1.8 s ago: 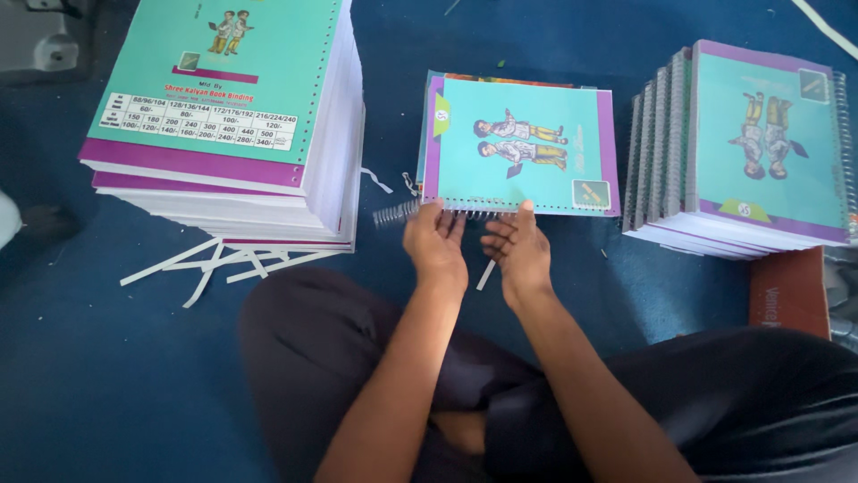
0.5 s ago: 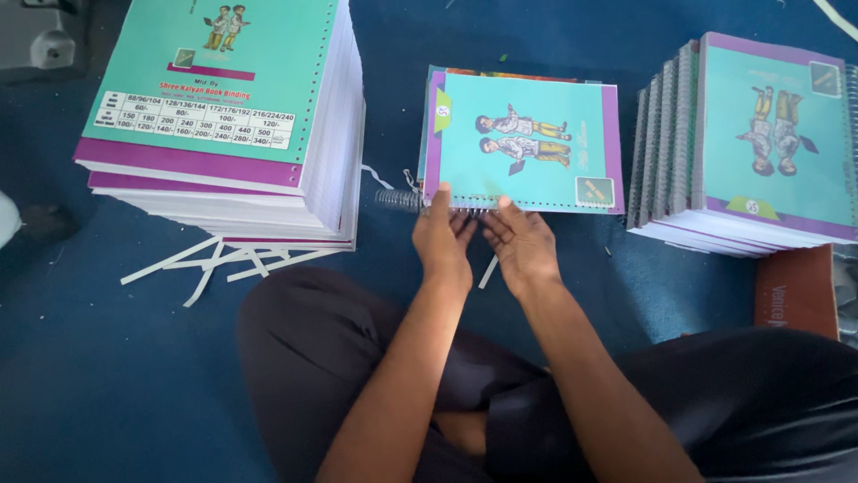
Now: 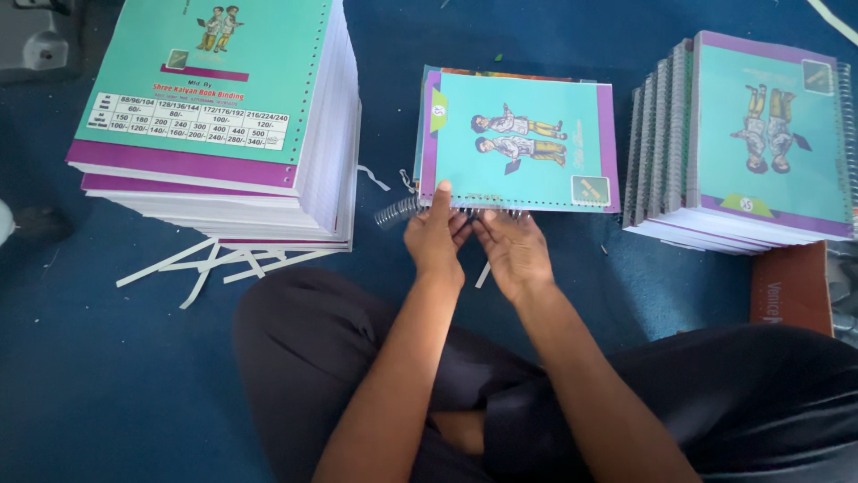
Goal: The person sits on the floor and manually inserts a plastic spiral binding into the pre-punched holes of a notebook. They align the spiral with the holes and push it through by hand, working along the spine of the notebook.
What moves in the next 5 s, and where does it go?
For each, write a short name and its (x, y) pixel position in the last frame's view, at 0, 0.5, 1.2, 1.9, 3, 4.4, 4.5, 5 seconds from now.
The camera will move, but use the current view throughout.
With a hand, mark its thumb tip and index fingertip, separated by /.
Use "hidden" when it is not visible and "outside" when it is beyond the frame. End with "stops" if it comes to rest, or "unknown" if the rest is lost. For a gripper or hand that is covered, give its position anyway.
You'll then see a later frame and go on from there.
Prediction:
left hand: (442, 188)/(449, 201) (431, 191)/(432, 208) (440, 196)/(440, 198) (440, 189)/(438, 206) (468, 191)/(459, 203) (442, 199)/(443, 198) stops
right hand: (491, 214)/(499, 196) (506, 196)/(491, 205) (535, 208)/(508, 207) (528, 205)/(508, 201) (500, 211)/(502, 195) (541, 207)/(513, 210) (542, 207)/(517, 210) (541, 201)/(513, 219)

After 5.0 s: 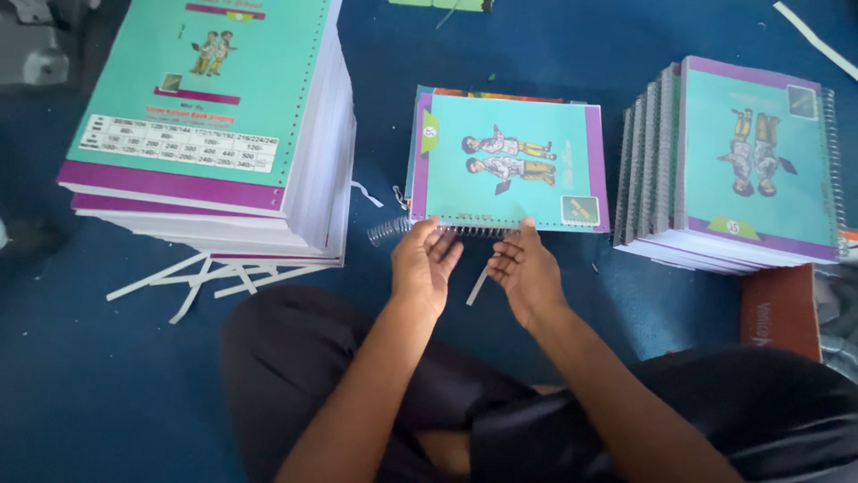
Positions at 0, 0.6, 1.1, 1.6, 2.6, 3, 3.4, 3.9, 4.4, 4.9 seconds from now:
left hand: (430, 218)/(437, 216) (435, 207)/(436, 218) (442, 207)/(440, 221) (454, 214)/(446, 219) (436, 216)/(440, 215) (433, 206)/(436, 221) (423, 213)/(429, 210) (431, 217)/(428, 215) (427, 204)/(435, 215) (444, 210)/(440, 224)
right hand: (531, 221)/(504, 238) (525, 225)/(505, 227) (505, 229)/(508, 214) (503, 227)/(498, 222) (502, 218)/(498, 235) (512, 220)/(495, 226) (536, 224)/(506, 234) (537, 209)/(510, 229) (536, 221)/(509, 227) (506, 224)/(495, 219)

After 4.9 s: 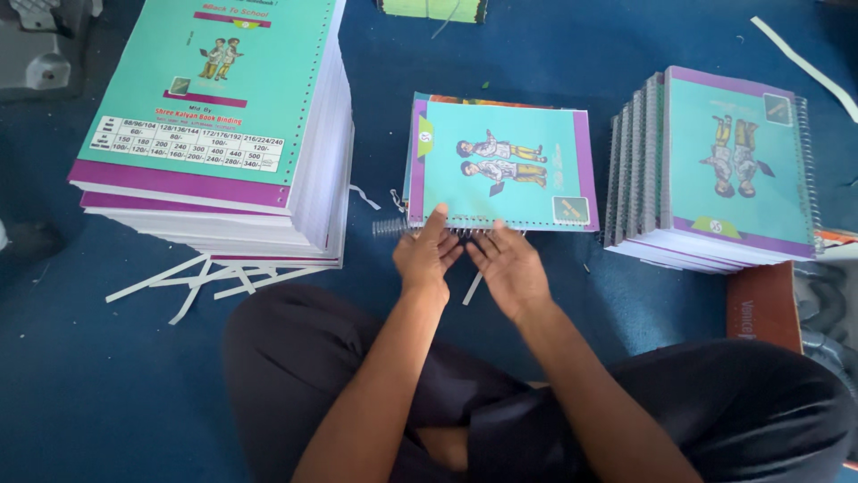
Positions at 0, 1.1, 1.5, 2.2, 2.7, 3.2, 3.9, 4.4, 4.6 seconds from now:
right hand: (503, 223)/(491, 218) (502, 217)/(488, 226) (502, 219)/(495, 222) (514, 216)/(501, 236) (539, 221)/(514, 228) (541, 214)/(502, 223) (500, 224)/(488, 219) (502, 210)/(495, 226) (503, 220)/(494, 218)

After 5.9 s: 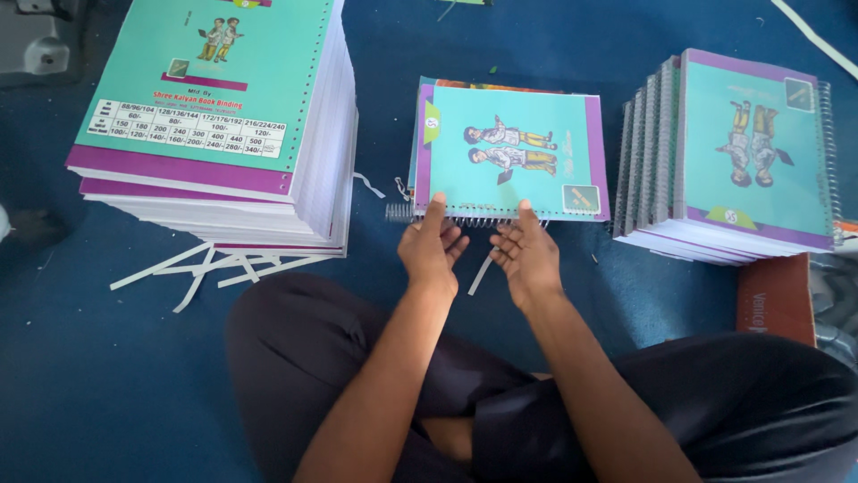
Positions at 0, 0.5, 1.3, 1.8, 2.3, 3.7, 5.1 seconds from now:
left hand: (438, 198)/(441, 218) (434, 200)/(436, 206) (427, 196)/(433, 208) (441, 200)/(429, 215) (454, 205)/(441, 211) (435, 201)/(437, 211) (435, 196)/(438, 216)
right hand: (527, 204)/(509, 220) (553, 215)/(529, 219) (511, 218)/(509, 214) (496, 217)/(494, 209) (510, 212)/(498, 209) (553, 217)/(535, 216) (561, 215)/(538, 212)

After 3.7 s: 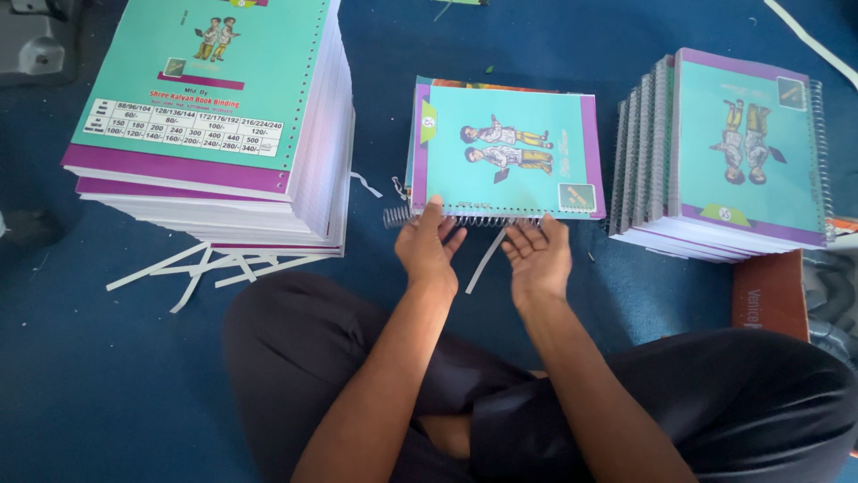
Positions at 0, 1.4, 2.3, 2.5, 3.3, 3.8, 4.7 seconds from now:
left hand: (435, 200)/(436, 210) (435, 195)/(437, 215) (472, 214)/(463, 206) (473, 204)/(464, 211) (433, 199)/(438, 217) (447, 200)/(441, 216) (447, 212)/(440, 203)
right hand: (552, 215)/(533, 214) (559, 213)/(537, 211) (526, 200)/(516, 216) (508, 215)/(499, 208) (510, 211)/(512, 204) (523, 210)/(511, 210) (563, 222)/(541, 219)

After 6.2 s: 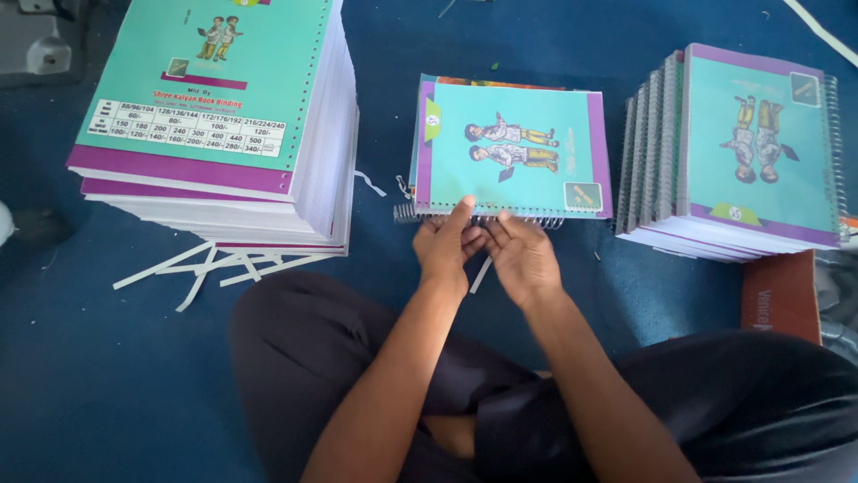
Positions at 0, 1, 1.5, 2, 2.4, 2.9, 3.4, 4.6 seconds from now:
left hand: (468, 200)/(457, 212) (444, 205)/(439, 204) (454, 200)/(446, 204) (456, 198)/(455, 211) (443, 197)/(439, 216) (435, 193)/(437, 209) (434, 206)/(432, 206) (440, 200)/(449, 200)
right hand: (507, 213)/(503, 204) (526, 198)/(516, 212) (534, 212)/(534, 210) (550, 212)/(534, 213) (553, 201)/(534, 219) (579, 204)/(551, 219) (578, 195)/(548, 216) (508, 203)/(511, 212)

